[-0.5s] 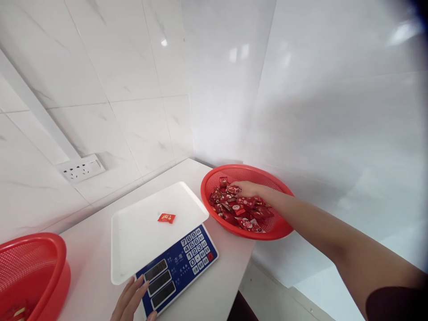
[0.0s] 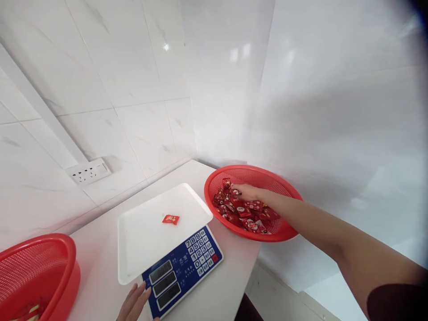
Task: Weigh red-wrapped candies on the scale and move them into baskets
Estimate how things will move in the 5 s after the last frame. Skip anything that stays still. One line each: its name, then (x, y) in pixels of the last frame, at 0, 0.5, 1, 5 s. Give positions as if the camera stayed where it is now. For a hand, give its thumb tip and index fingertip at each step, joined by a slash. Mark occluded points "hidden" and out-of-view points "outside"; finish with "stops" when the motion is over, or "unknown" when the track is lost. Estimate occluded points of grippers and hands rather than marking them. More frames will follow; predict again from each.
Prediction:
small orange-red candy: hidden (220, 189) (172, 221) (170, 221)
dark red candy packet: hidden (226, 178) (169, 205) (154, 224)
right hand: (235, 199)/(230, 193) (221, 189)/(217, 183) (167, 218)/(162, 208) (224, 176)/(222, 176)

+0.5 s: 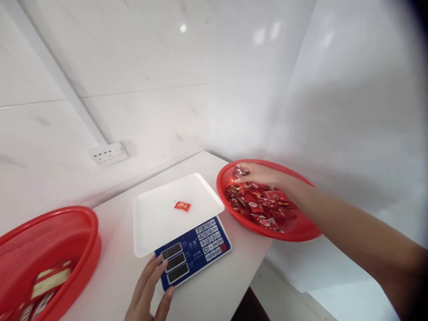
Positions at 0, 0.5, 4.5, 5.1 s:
small orange-red candy: (234, 182) (183, 208) stops
dark red candy packet: (241, 171) (181, 192) (166, 208) (166, 208)
dark red packet with white label: hidden hidden (237, 176) (180, 223)
bunch of red and white candy packets: hidden hidden (244, 163) (186, 185)
left hand: (168, 286)/(167, 265) (154, 296)/(155, 273) (175, 283)/(177, 264) (160, 301)/(164, 279)
right hand: (236, 181)/(231, 175) (179, 204)/(175, 195) (240, 169)/(238, 169) (185, 193)/(188, 192)

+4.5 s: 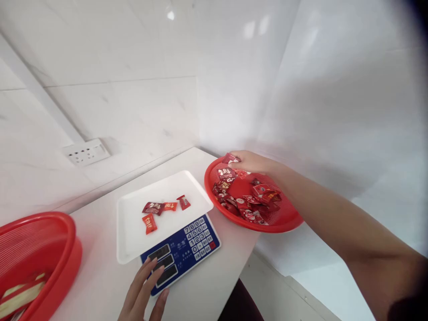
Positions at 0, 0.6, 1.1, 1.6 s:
dark red packet with white label: (226, 172) (167, 223) stops
bunch of red and white candy packets: (232, 160) (173, 183) (171, 180) (192, 308)
left hand: (161, 287)/(163, 267) (144, 309)/(149, 284) (142, 312)/(147, 288) outside/(203, 294)
right hand: (229, 165)/(226, 165) (172, 192)/(175, 191) (166, 183)/(167, 182) (190, 306)/(179, 296)

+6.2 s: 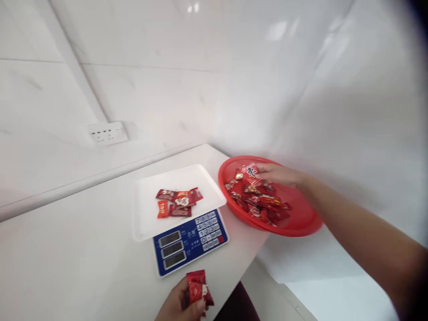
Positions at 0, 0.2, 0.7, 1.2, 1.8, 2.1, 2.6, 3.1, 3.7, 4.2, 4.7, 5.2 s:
dark red candy packet: (166, 194) (166, 194) (166, 194) (166, 194) (166, 194) (166, 194) (166, 194) (166, 194) (164, 198) (151, 201) (144, 207) (99, 279)
bunch of red and white candy packets: (199, 291) (197, 292) (201, 301) (204, 299) outside (206, 307) (209, 300) (209, 296) (207, 294) (207, 301) stops
red packet with black lettering: (249, 173) (215, 184) (176, 202) stops
left hand: (204, 302)/(206, 293) (204, 303)/(204, 288) (210, 320)/(210, 298) (213, 317)/(217, 307) outside (214, 320)/outside (59, 265)/(40, 244) (122, 255)/(117, 226) (168, 206)/(169, 194) (157, 206)/(155, 203) (147, 215)/(147, 209) (166, 223)/(179, 201)
right hand: (252, 180)/(245, 177) (218, 186)/(208, 177) (226, 271)/(213, 266) outside/(184, 289) outside (208, 295)/(198, 313) (206, 285)/(200, 298) (206, 287)/(200, 300) (204, 291)/(198, 300) (206, 291)/(199, 298) stops

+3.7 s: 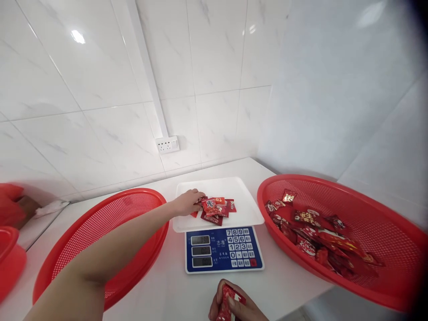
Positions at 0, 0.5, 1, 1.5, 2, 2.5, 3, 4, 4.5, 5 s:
dark red candy packet: (201, 200) (190, 199) (185, 203) (151, 242) (151, 242) (151, 242) (151, 242) hidden hidden hidden
dark red packet with white label: (212, 218) (212, 218) (212, 218) (212, 218) (193, 209) (173, 199) (142, 231) hidden hidden hidden
bunch of red and white candy packets: (229, 303) (228, 308) (229, 309) (227, 309) (227, 309) (228, 311) (228, 310) (229, 304) (229, 309) (227, 205)
red packet with black lettering: (211, 206) (211, 206) (211, 206) (211, 206) (204, 199) (168, 196) (125, 216) hidden hidden (120, 248)
left hand: (203, 208)/(206, 198) (195, 205)/(194, 202) (186, 209)/(187, 205) (200, 221)/(214, 205) (198, 206)/(207, 193) (171, 198)/(173, 184) (133, 217)/(136, 198) (219, 198)/(214, 198) (153, 252)/(158, 236) (208, 308)/(215, 307)
right hand: (226, 296)/(219, 305) (228, 298)/(221, 303) (228, 296)/(221, 301) (228, 298)/(220, 300) (229, 297)/(219, 299) (227, 297)/(219, 300) (228, 299)/(219, 302) (229, 296)/(219, 299) (226, 288)/(218, 296) (210, 199)/(215, 190)

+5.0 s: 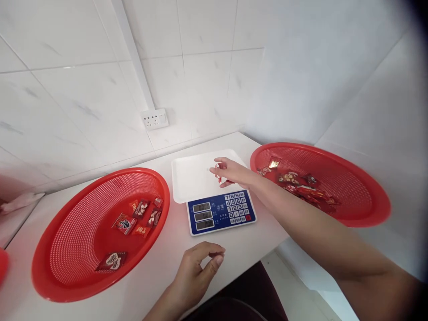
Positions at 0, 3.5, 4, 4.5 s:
bunch of red and white candy packets: (223, 175) (213, 170) stops
dark red candy packet: hidden hidden (274, 163) (241, 152)
right hand: (209, 169)/(212, 161) (275, 195)/(259, 180) (280, 169)/(280, 169) (249, 154)/(248, 156)

